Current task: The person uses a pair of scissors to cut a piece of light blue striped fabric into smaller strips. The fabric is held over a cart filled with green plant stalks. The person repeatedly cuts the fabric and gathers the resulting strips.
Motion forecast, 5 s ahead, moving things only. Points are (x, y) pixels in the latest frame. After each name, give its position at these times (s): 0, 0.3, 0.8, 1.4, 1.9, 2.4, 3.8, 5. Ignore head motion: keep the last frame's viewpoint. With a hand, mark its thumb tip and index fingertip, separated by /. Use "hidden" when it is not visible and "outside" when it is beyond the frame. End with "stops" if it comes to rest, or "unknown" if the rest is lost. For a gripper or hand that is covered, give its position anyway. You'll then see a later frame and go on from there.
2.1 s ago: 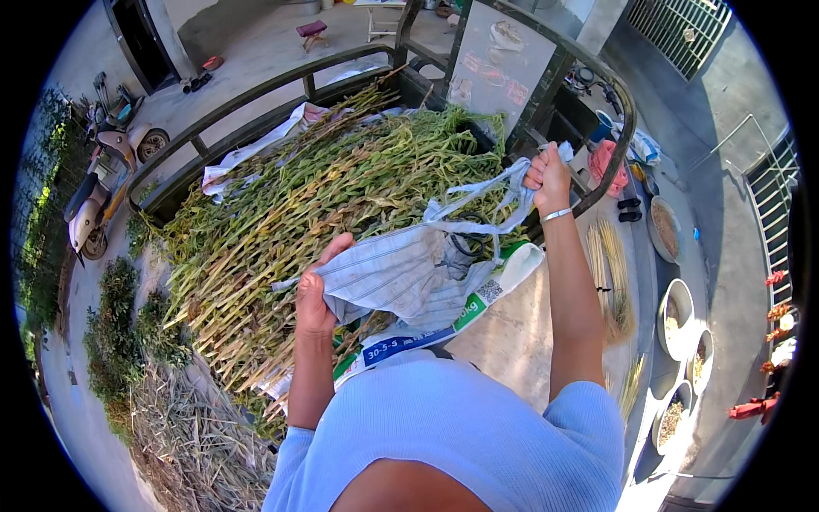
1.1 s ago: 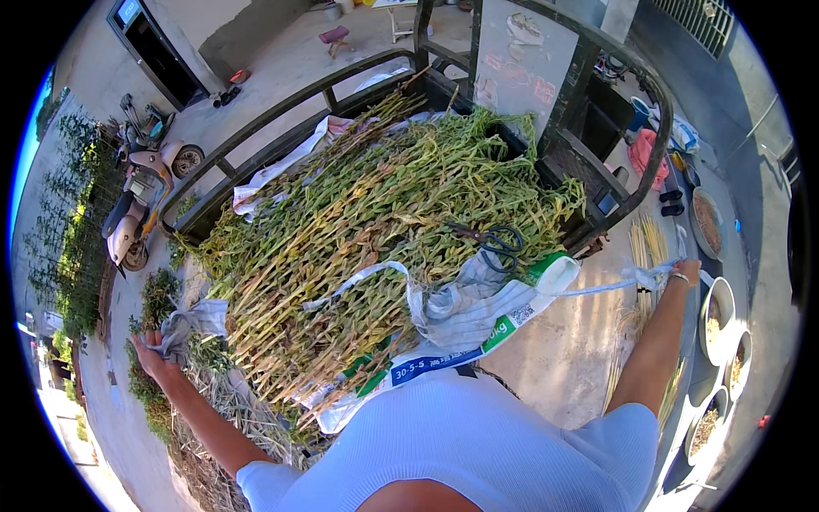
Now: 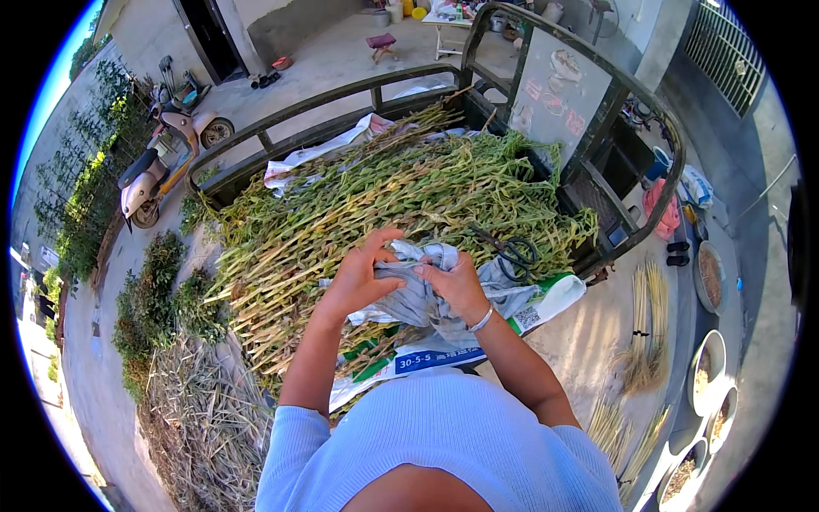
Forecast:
bunch of light blue striped fabric strips: (416, 279) (422, 274) (427, 271) (439, 258) (432, 262) (595, 251) (420, 252) (448, 268)
left hand: (401, 282)/(401, 240) (400, 267)/(401, 253) (422, 267)/(415, 276) (369, 243)/(387, 243) (226, 251)/(231, 249) (294, 211)/(304, 210) (227, 214)/(225, 219) (428, 250)/(429, 249)
right hand: (417, 270)/(419, 265) (422, 276)/(427, 267) (433, 258)/(437, 248) (508, 216)/(501, 224) (621, 255)/(618, 265) (595, 238)/(592, 236) (623, 243)/(618, 261) (452, 239)/(447, 247)

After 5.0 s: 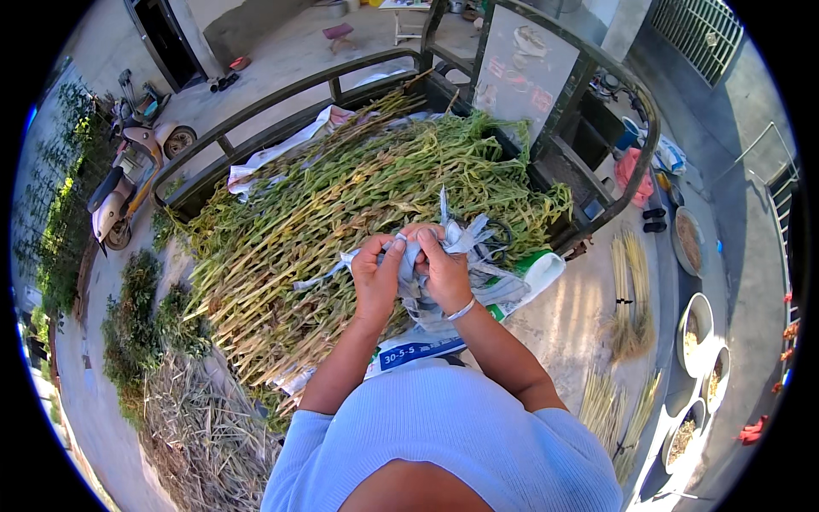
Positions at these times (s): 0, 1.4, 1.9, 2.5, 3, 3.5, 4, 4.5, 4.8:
bunch of light blue striped fabric strips: (422, 260) (429, 256) (562, 263) (432, 248) (434, 250) (493, 246) (581, 247) (435, 257) (441, 260)
left hand: (399, 243)/(401, 241) (409, 246)/(413, 249) (192, 283)/(199, 281) (401, 251)/(394, 248) (404, 252)/(405, 253) (224, 247)/(228, 252) (275, 226)/(278, 221) (417, 267)/(397, 243) (418, 265)/(402, 242)
right hand: (424, 230)/(419, 239) (419, 236)/(412, 237) (652, 270)/(642, 272) (425, 227)/(427, 229) (424, 237)/(421, 240) (607, 243)/(599, 257) (568, 211)/(565, 226) (416, 248)/(416, 249) (413, 255)/(419, 257)

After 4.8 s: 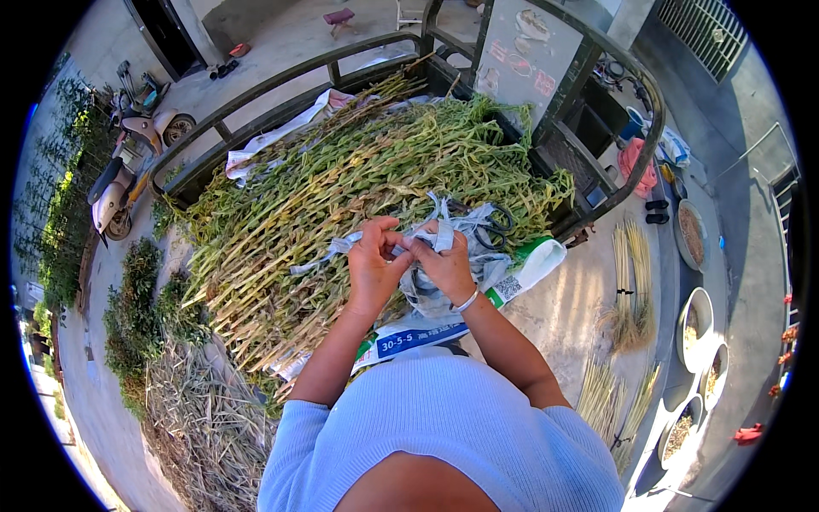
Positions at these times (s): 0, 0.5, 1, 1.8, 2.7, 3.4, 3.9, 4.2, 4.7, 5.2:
bunch of light blue striped fabric strips: (438, 243) (426, 243) (612, 221) (500, 234) (568, 230) (532, 213) (497, 250) (525, 232) (639, 222) (632, 281)
left hand: (414, 248)/(398, 225) (392, 244)/(388, 244) (216, 253)/(222, 262) (473, 303)/(471, 285) (240, 265)/(255, 302) (343, 233)/(341, 203) (465, 265)/(475, 261) (447, 265)/(451, 258) (508, 298)/(500, 256) (501, 297)/(494, 299)
right hand: (410, 238)/(416, 240) (443, 219)/(445, 229) (611, 208)/(604, 219) (543, 191)/(535, 216) (611, 209)/(615, 211) (535, 186)/(537, 193) (485, 237)/(484, 240) (579, 194)/(568, 202) (695, 188)/(694, 190) (699, 272)/(695, 272)

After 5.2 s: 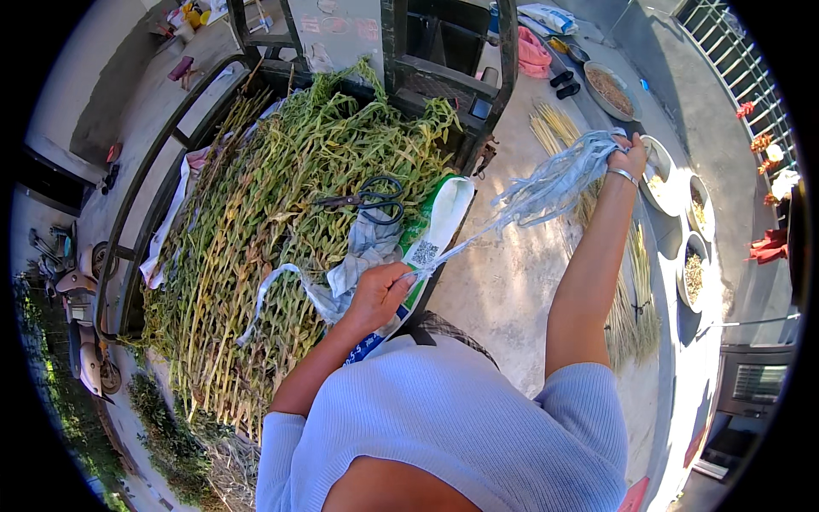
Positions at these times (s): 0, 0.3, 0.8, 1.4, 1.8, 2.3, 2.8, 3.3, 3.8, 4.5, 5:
bunch of light blue striped fabric strips: (557, 183) (536, 183) (407, 216) (354, 272) (443, 217) (493, 230) (455, 280) (388, 280) (347, 327) (313, 334) (321, 310)
striped fabric piece with buttoned edge: (320, 301) (320, 301) (320, 301) (289, 310) (243, 342) (268, 370) (276, 392) (279, 398) (291, 388) (298, 391) (305, 387)
light blue striped fabric scrap: (369, 250) (369, 250) (369, 250) (332, 263) (301, 275) (291, 339) stops
left hand: (412, 280)/(407, 284) (383, 314)/(368, 323) (346, 294)/(352, 291) (363, 351)/(359, 346) (249, 344)/(259, 360) (282, 391)/(256, 379) (319, 425)/(308, 416) (310, 369)/(298, 368) (317, 380)/(310, 367) (338, 392)/(340, 393) (333, 409)/(335, 412)
right hand: (634, 132)/(629, 134) (573, 143)/(568, 147) (364, 237)/(360, 243) (390, 330)/(385, 332) (516, 189)/(508, 183) (558, 182)/(561, 188) (476, 262)/(482, 259) (375, 268)/(382, 253) (325, 331)/(332, 337) (281, 281)/(283, 291) (310, 224)/(306, 232)

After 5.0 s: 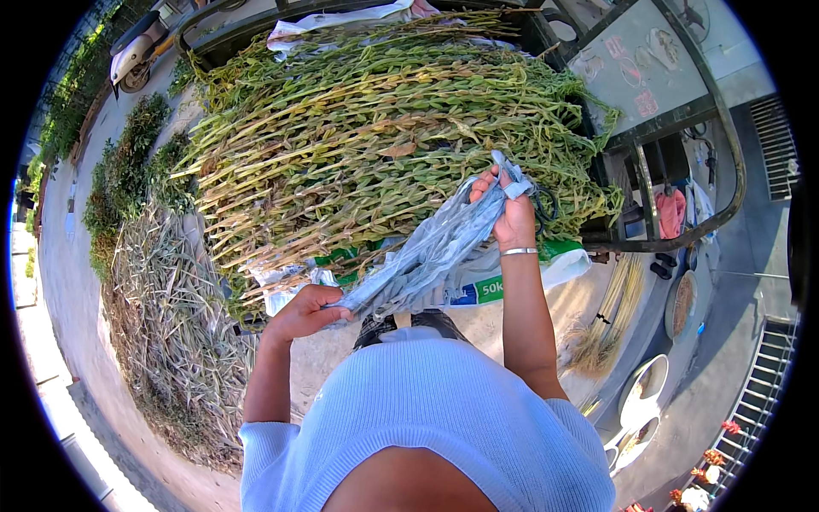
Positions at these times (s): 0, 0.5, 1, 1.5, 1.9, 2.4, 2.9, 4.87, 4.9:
bunch of light blue striped fabric strips: (442, 237) (499, 239) (530, 258) (555, 275) (466, 246) (509, 258) (589, 305) (706, 253) (707, 253)
striped fabric piece with buttoned edge: (377, 288) (383, 265) (410, 264) (356, 244) (390, 242) (295, 221) (289, 267) (754, 240) (757, 241)
light blue striped fabric scrap: (462, 257) (462, 257) (462, 257) (462, 257) (495, 254) (478, 277) (548, 296) hidden hidden
left hand: (348, 316)/(343, 318) (306, 257)/(307, 243) (330, 242)/(335, 228) (265, 163)/(276, 170) (345, 164)/(362, 167) (182, 183)/(191, 189) (233, 158)/(258, 159) (776, 213)/(781, 223) (777, 216)/(782, 225)
right hand: (504, 171)/(493, 172) (586, 209)/(573, 214) (614, 245)/(603, 249) (629, 266)/(618, 270) (391, 279)/(392, 248) (511, 266)/(511, 252) (612, 292)/(615, 293) (701, 255)/(710, 231) (703, 256)/(710, 232)

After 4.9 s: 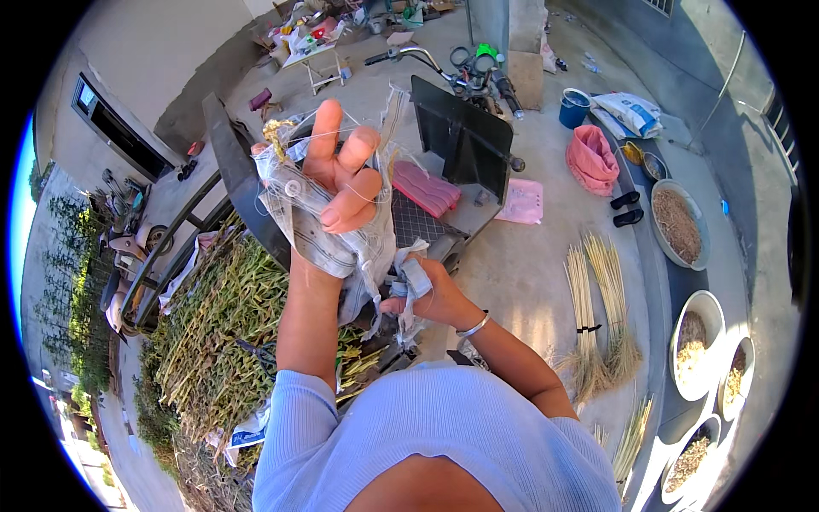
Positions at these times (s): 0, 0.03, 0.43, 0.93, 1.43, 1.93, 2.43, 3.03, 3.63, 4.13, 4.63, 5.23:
bunch of light blue striped fabric strips: (409, 288) (415, 286) (530, 234) (541, 226) (488, 212) (539, 247) (513, 225) (469, 162) (444, 206) (481, 368) (461, 315) (439, 291)
striped fabric piece with buttoned edge: (339, 230) (355, 216) (458, 167) (441, 200) (381, 217) (390, 229) (390, 229) (390, 229) (390, 229) (390, 229) (390, 229) hidden
left hand: (257, 157)/(336, 93) (276, 141)/(363, 78) (385, 87)/(438, 68) (381, 128)/(388, 121) (331, 219)/(330, 220) (423, 236)/(417, 231) (421, 250)/(421, 243) (433, 263)/(431, 257) (486, 215)/(435, 202) (504, 373)/(502, 374) (496, 359)/(494, 360) (549, 380)/(552, 383)
right hand: (384, 308)/(383, 259) (388, 307)/(384, 260) (521, 230)/(530, 235) (522, 214)/(525, 215) (488, 185)/(489, 184) (525, 236)/(527, 235) (519, 227)/(517, 220) (469, 166)/(462, 162) (458, 209)/(434, 222) (475, 358)/(475, 357) (417, 266)/(424, 268) (404, 251)/(402, 252)

